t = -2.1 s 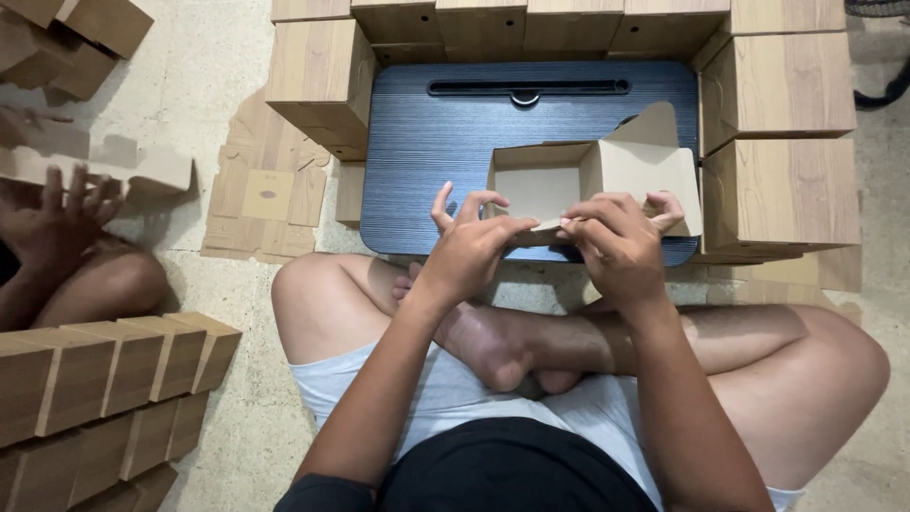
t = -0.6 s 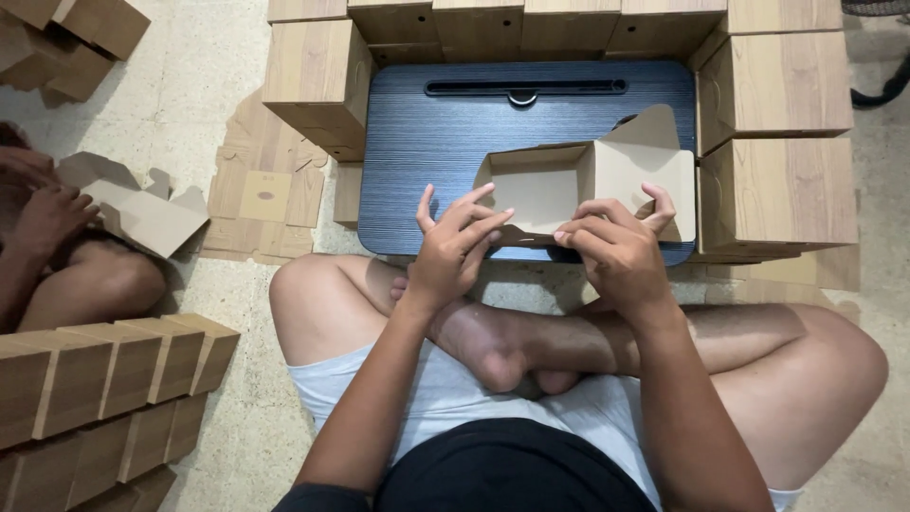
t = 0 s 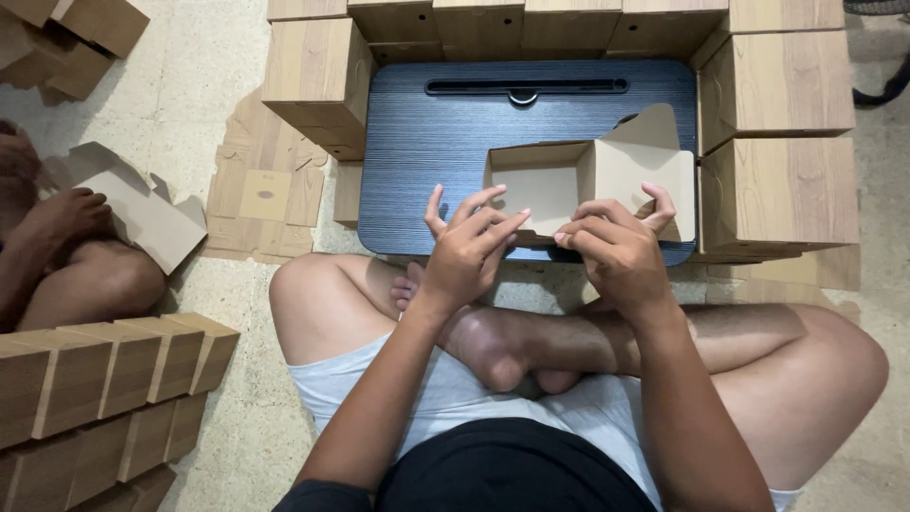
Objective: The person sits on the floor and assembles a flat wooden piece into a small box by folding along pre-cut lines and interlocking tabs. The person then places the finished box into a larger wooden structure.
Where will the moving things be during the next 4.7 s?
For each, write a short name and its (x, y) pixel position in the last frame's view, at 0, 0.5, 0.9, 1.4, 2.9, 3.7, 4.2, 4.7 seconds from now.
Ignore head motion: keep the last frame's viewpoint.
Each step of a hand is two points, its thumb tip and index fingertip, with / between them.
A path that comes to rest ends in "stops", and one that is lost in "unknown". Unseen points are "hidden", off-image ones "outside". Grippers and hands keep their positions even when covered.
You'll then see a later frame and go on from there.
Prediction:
wood-grain cardboard box: (580, 189) (580, 189) (581, 189) (581, 188) (555, 209) (540, 244) (552, 276) (557, 291)
left hand: (515, 233)/(529, 217) (518, 236)/(531, 219) (528, 237)/(541, 222) (528, 238)/(543, 224) (552, 260)/(489, 212) (516, 293)/(471, 184) (529, 340)/(512, 213) (532, 357)/(529, 226)
right hand: (565, 224)/(565, 247) (566, 224)/(566, 248) (568, 223)/(567, 245) (565, 221)/(566, 244) (555, 234)/(562, 233) (613, 245)/(618, 224) (601, 305)/(597, 262) (609, 325)/(585, 288)

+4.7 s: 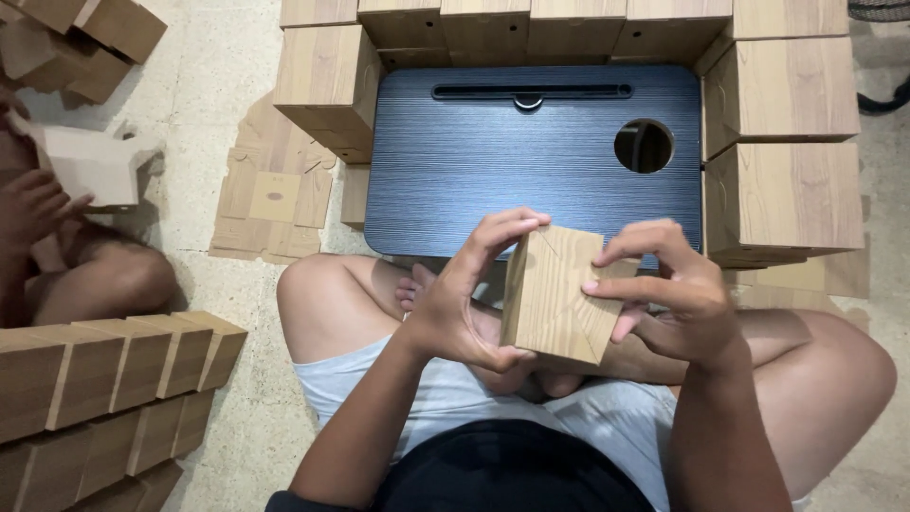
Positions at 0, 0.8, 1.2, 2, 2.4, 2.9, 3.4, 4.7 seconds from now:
wood-grain cardboard box: (560, 293) (533, 283) (549, 248) (548, 278) (549, 275) (537, 273) (543, 269) (553, 269)
left hand: (535, 357)/(532, 228) (493, 238)/(505, 197) (508, 248)/(503, 201) (551, 350)/(540, 232) (553, 346)/(542, 233) (544, 346)/(513, 213) (555, 343)/(514, 210) (565, 342)/(521, 212)
right hand: (611, 327)/(588, 290) (594, 366)/(574, 216) (559, 294)/(587, 187) (579, 271)/(558, 208) (575, 274)/(560, 203) (578, 278)/(604, 185) (574, 270)/(555, 273) (590, 256)/(582, 270)

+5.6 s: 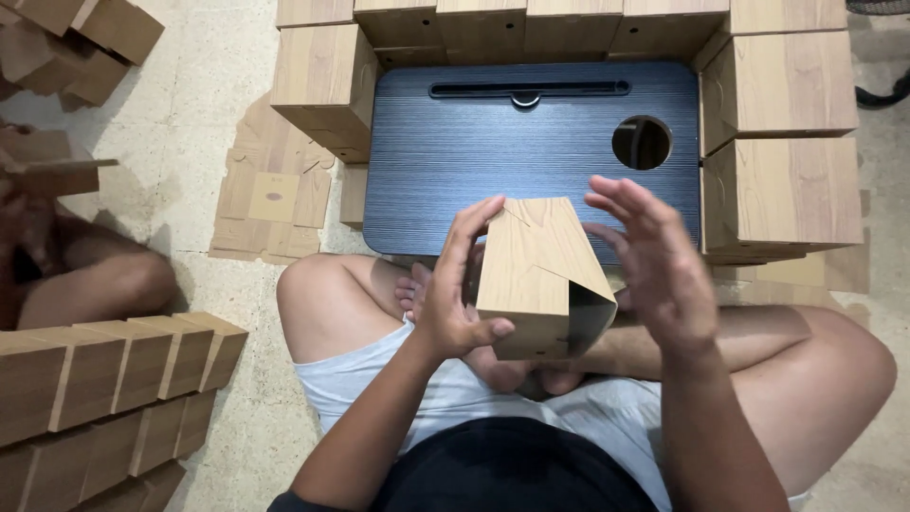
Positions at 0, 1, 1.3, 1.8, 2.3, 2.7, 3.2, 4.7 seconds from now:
left hand: (518, 336)/(496, 199) (539, 291)/(494, 197) (525, 288)/(489, 196) (526, 285)/(491, 197) (507, 283)/(488, 196) (519, 290)/(494, 197) (521, 286)/(494, 193) (495, 254)/(500, 194)
right hand: (687, 267)/(626, 179) (583, 276)/(571, 193) (580, 281)/(579, 193) (578, 276)/(571, 193) (599, 281)/(585, 193) (586, 285)/(579, 193) (581, 288)/(578, 197) (616, 318)/(586, 186)

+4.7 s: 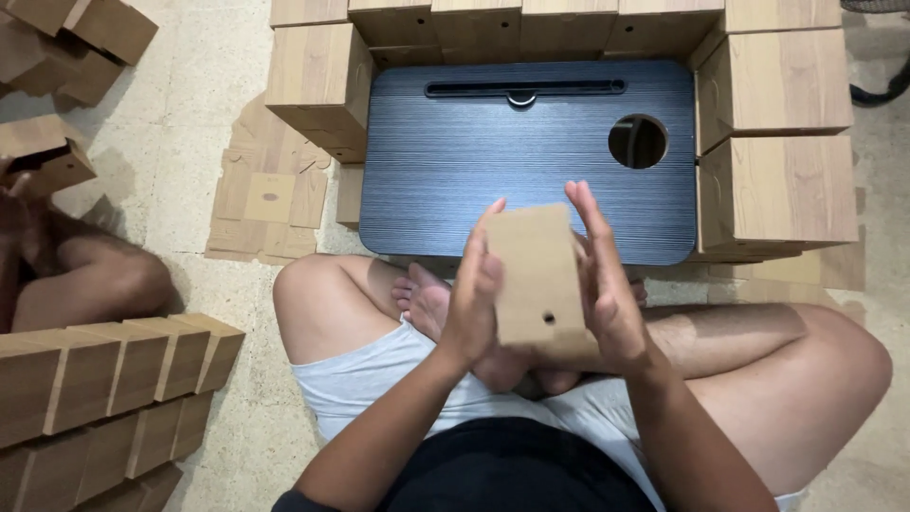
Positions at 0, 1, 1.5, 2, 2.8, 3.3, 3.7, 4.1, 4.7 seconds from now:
wood-grain cardboard box: (537, 280) (509, 213) (527, 238) (518, 262) (313, 207) (327, 176) (349, 184) (365, 181) (365, 180)
left hand: (491, 255)/(496, 194) (450, 224)/(444, 198) (459, 204)/(454, 231) (463, 237)/(481, 244) (267, 278)/(299, 245) (281, 270)/(294, 248) (283, 267)/(301, 248) (293, 267)/(313, 249) (301, 263)/(321, 247)
right hand: (612, 318)/(582, 186) (613, 268)/(580, 282) (556, 289)/(574, 211) (553, 314)/(571, 223) (343, 269)/(347, 197) (341, 215)/(333, 161) (363, 219)/(347, 165) (373, 209)/(367, 181) (373, 206)/(363, 182)

